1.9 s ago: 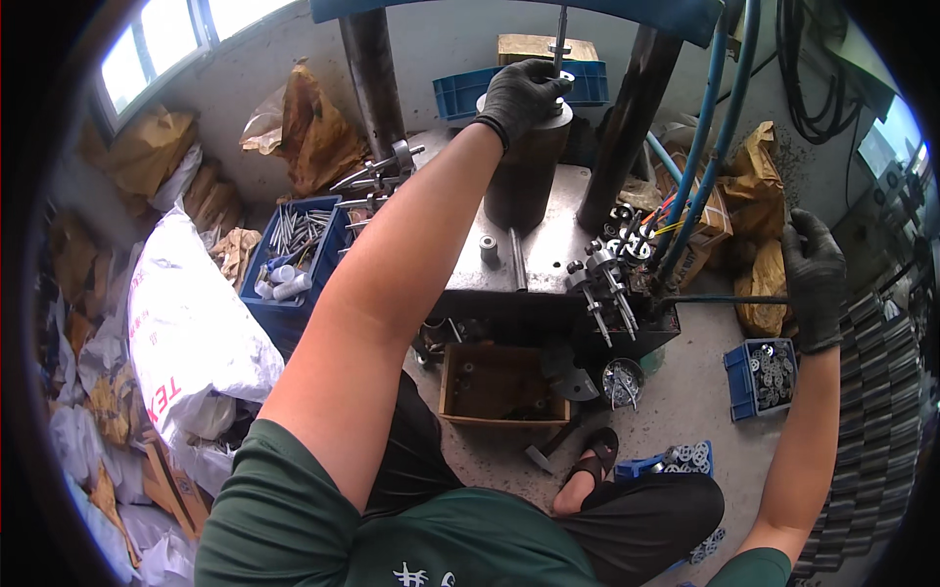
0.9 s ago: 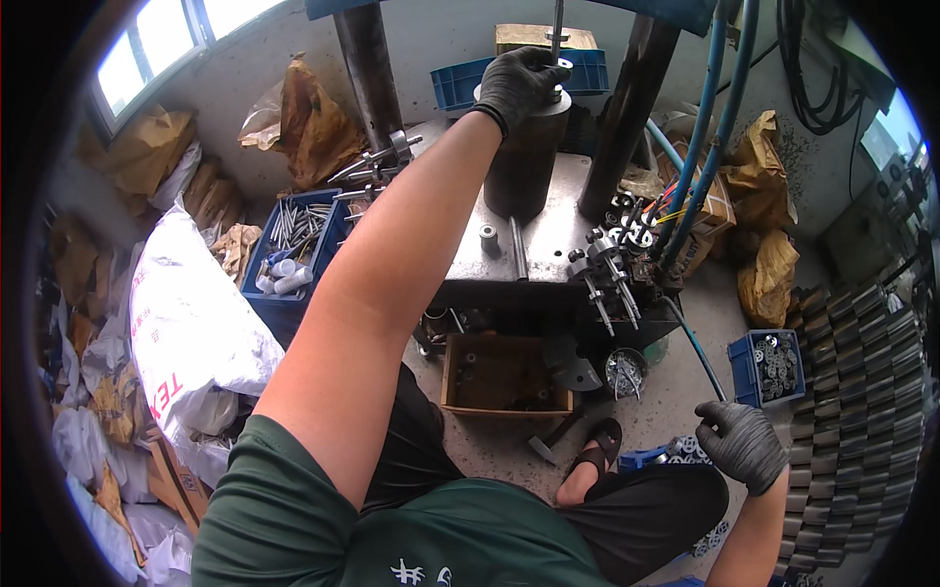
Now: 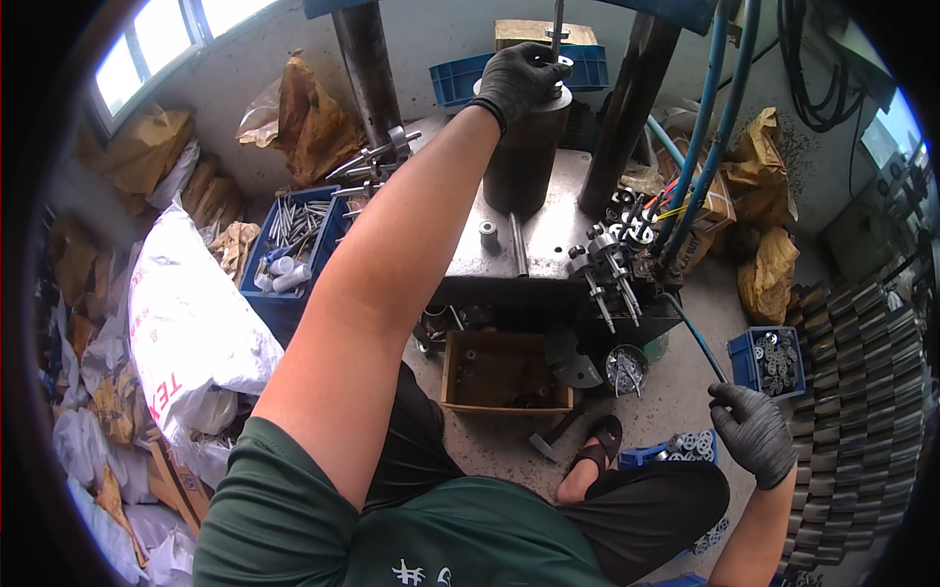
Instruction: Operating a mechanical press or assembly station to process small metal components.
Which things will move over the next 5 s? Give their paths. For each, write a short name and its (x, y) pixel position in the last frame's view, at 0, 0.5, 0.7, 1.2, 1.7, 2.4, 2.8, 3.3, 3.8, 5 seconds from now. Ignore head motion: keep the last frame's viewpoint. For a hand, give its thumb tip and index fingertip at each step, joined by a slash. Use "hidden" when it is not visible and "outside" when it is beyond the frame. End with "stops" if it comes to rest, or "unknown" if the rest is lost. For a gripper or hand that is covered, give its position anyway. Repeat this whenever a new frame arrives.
blue press lever with ball knob: (702, 345) (701, 348) (698, 342) (750, 283) (755, 247) (734, 352) stops
metal shaft with wheel discs: (557, 57) (559, 58) (553, 56) (559, 60) (506, 50) (552, 360) (601, 407) (723, 552) outside outside
left hand: (572, 72)/(553, 61) (575, 75)/(556, 61) (568, 69)/(552, 61) (573, 75)/(564, 65) (509, 69)/(519, 49) (545, 370)/(548, 364) (541, 343)/(548, 333) (494, 385)/(507, 379) (481, 390)/(486, 382) (449, 381)/(456, 373)
right hand: (715, 415)/(712, 397) (719, 414)/(716, 395) (720, 408)/(717, 386) (809, 202)/(809, 191) (781, 149)/(778, 152) (651, 367)/(628, 370) (603, 399)/(596, 402) (713, 549)/(722, 538) outside outside

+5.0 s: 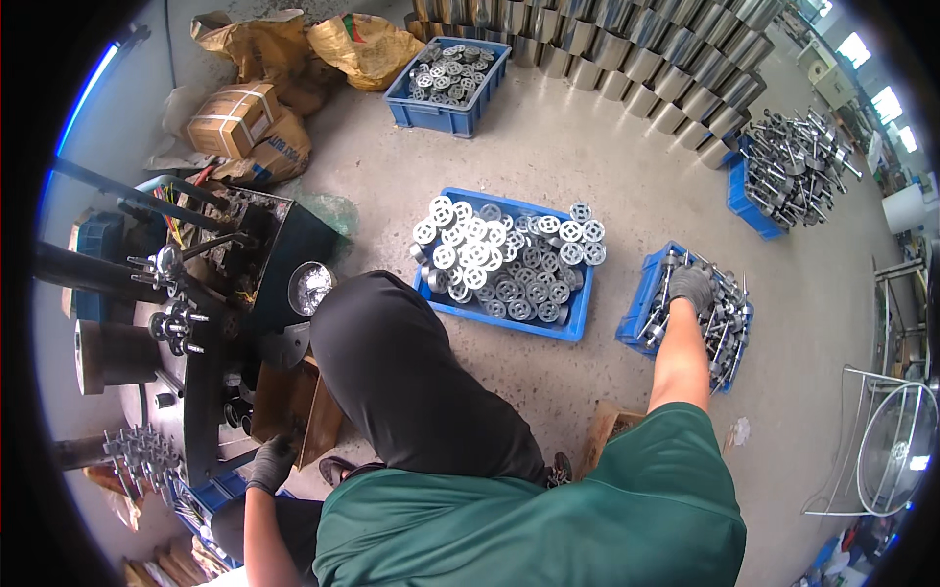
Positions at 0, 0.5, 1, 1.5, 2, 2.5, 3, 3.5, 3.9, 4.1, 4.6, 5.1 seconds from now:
metal shaft with wheel discs: hidden hidden (174, 492) (174, 473) (162, 476) (287, 411) (285, 398) (301, 388) (273, 396) (261, 392) (180, 437) hidden
small metal pin: hidden hidden hidden hidden (286, 339) (216, 367) (169, 387) (78, 322) (82, 306) (79, 308) hidden hidden
left hand: (292, 452)/(290, 441) (295, 451)/(290, 443) (183, 423)/(177, 410) (162, 461)/(166, 459) (159, 439)/(155, 438) (293, 408)/(286, 385) (299, 407)/(300, 386) (314, 403)/(318, 383) (290, 403)/(284, 385) (277, 396)/(272, 379) (183, 421)/(188, 399) (73, 380)/(65, 373)
right hand: (683, 262)/(700, 265) (666, 248)/(689, 251) (515, 205)/(499, 190) (320, 316)/(317, 312) (296, 344)/(292, 335) (169, 381)/(162, 384) (169, 388)/(163, 378) (74, 322)/(72, 313) (81, 314)/(83, 296) (79, 315)/(77, 298) (196, 389)/(192, 384) (245, 412)/(243, 406)

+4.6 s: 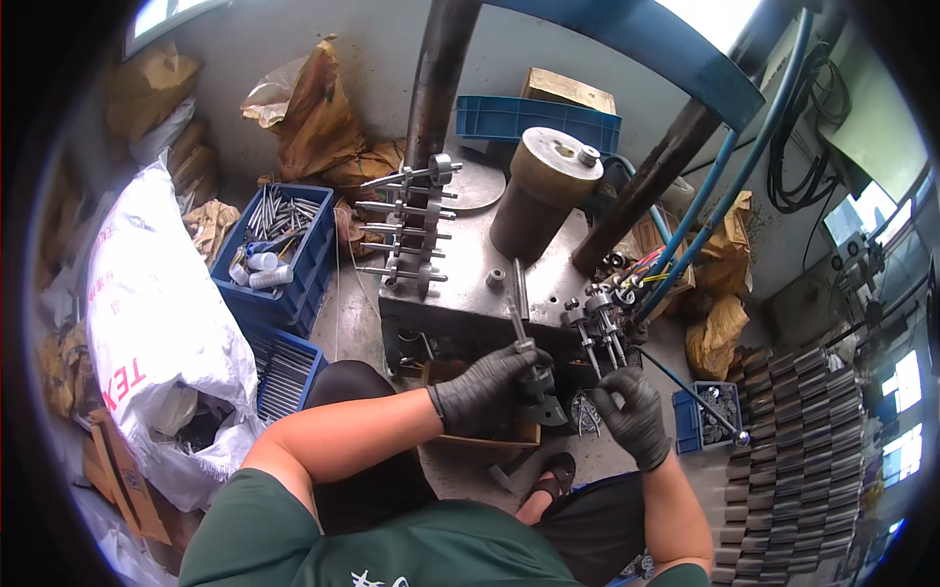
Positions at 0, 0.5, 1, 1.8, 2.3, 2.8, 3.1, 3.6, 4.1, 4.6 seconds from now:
blue press lever with ball knob: (693, 393) (693, 393) (693, 393) (674, 372) (665, 399) (661, 403) (665, 397) (667, 393) (696, 371) (687, 371)
metal shaft with wheel discs: (529, 360) (591, 153) (592, 117) (593, 123) (602, 129) stops
left hand: (538, 358)/(550, 357) (590, 178)/(580, 146) (587, 126)/(580, 97) (591, 139)/(582, 107) (602, 146)/(599, 117) (599, 141)/(598, 114) (602, 146)/(598, 116) (597, 139)/(589, 110) (604, 140)/(593, 129) (599, 139)/(586, 128)
right hand: (596, 396)/(604, 394) (568, 438)/(558, 425) (551, 455)/(547, 443) (691, 411)/(699, 390) (675, 457)/(677, 450) (665, 465)/(673, 466) (676, 458)/(679, 457) (682, 454)/(679, 443) (747, 354)/(748, 344) (730, 362)/(733, 344)

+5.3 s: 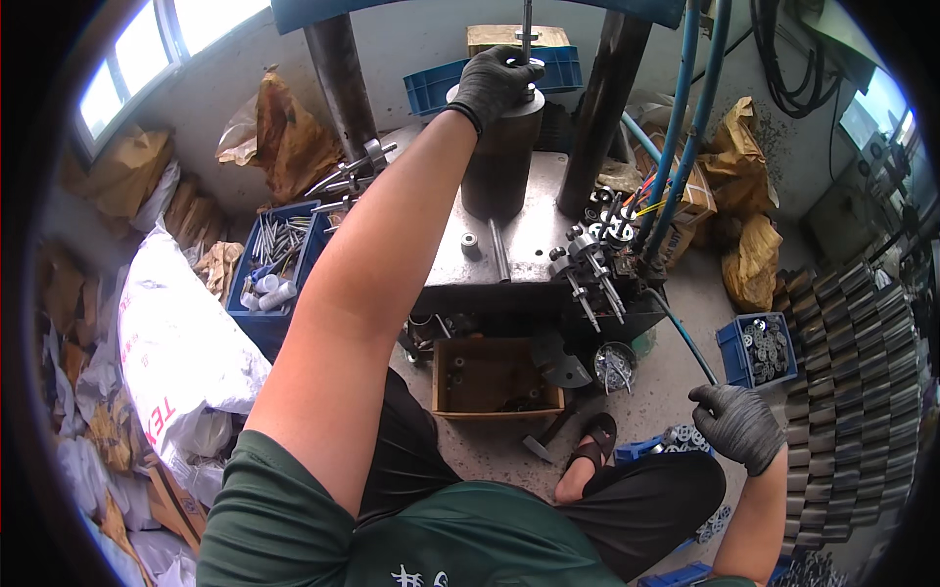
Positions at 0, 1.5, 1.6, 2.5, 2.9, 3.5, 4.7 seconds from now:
blue press lever with ball knob: (689, 343) (703, 290) (712, 287) (721, 267) (707, 326) stops
metal shaft with wheel discs: (526, 60) (512, 56) (521, 60) (499, 129) (529, 361) (582, 397) outside
left hand: (548, 70)/(532, 69) (552, 69)/(540, 64) (550, 69)/(543, 63) (524, 143)/(528, 117) (534, 389)/(544, 355) (529, 379)/(539, 353) (467, 385)/(483, 375)
right hand: (703, 411)/(700, 394) (780, 268)/(780, 249) (781, 243)/(780, 226) (771, 191)/(770, 189) (721, 354)/(709, 348) (593, 381)/(572, 407) outside

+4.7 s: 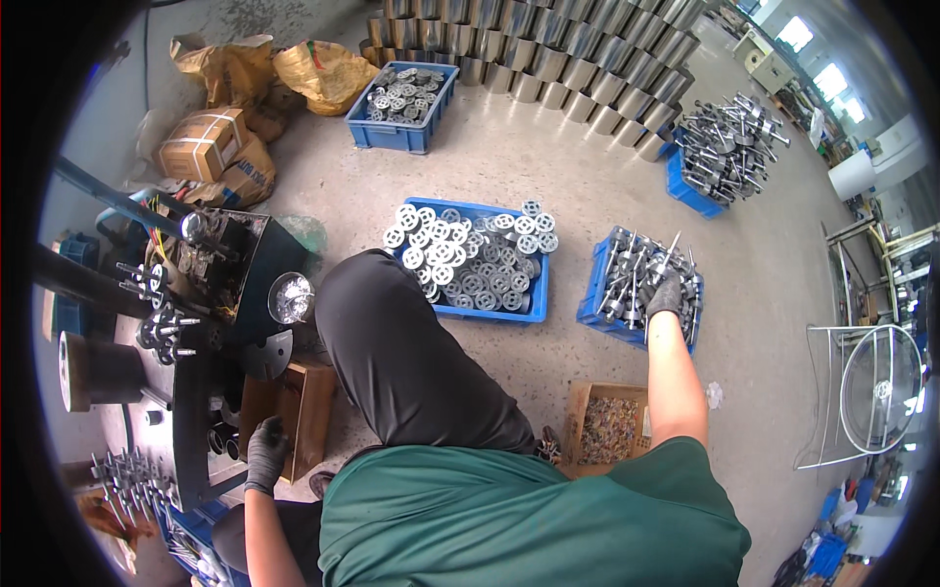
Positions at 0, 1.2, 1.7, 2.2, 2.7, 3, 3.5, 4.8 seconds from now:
metal shaft with wheel discs: (661, 270) (635, 270) hidden hidden hidden hidden hidden hidden
metal shaft with wheel discs: hidden hidden hidden (130, 491) (128, 488) (129, 489) (130, 500) (146, 420)
small metal pin: hidden hidden hidden hidden hidden (273, 341) hidden (60, 323)
left hand: (281, 443)/(277, 424) (287, 449)/(279, 433) (272, 443)/(261, 428) (131, 484)/(129, 481) (122, 491)/(119, 482) (112, 454)/(113, 453) (115, 481)/(111, 472) (138, 404)/(144, 400)
right hand: (663, 267)/(652, 270) (634, 245)/(652, 248) (610, 185)/(619, 188) (357, 209)/(363, 185) (282, 322)/(278, 331) (286, 323)/(285, 338) (188, 422)/(175, 428) (60, 329)/(58, 321)

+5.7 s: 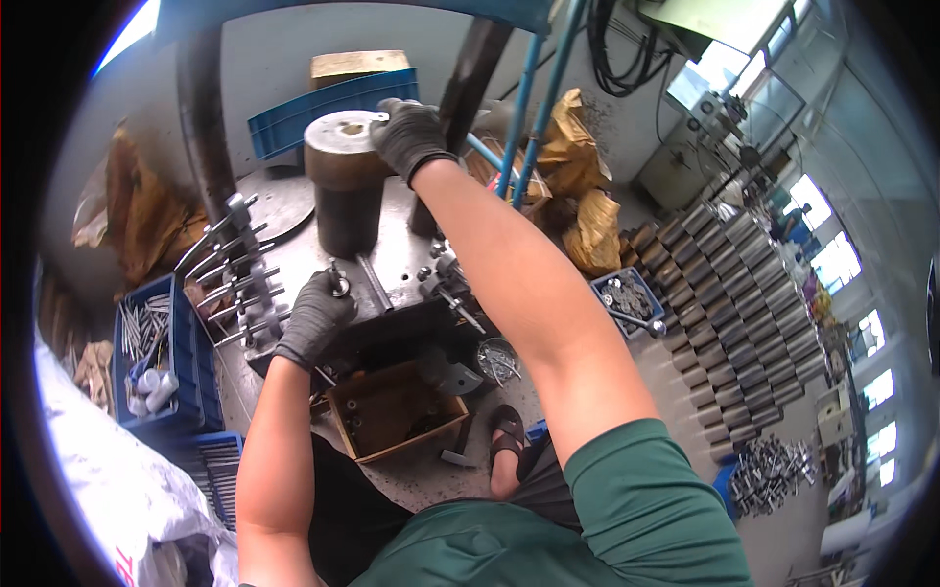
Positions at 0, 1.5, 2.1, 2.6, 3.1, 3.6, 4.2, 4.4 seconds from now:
blue press lever with ball knob: (624, 317) (624, 317) (624, 317) (624, 317) (571, 309) (569, 325) stops
metal shaft with wheel discs: (336, 286) (367, 82) (374, 89) (375, 89) stops
left hand: (347, 300)/(343, 291) (387, 94)/(369, 69) (392, 102)/(374, 76) stops
right hand: (378, 117)/(384, 113) (465, 416)/(449, 405) (485, 431)/(467, 416) (550, 376)/(542, 349) (603, 356)/(597, 342) (593, 386)/(604, 382) (605, 360)/(600, 351) (603, 373)/(595, 362)

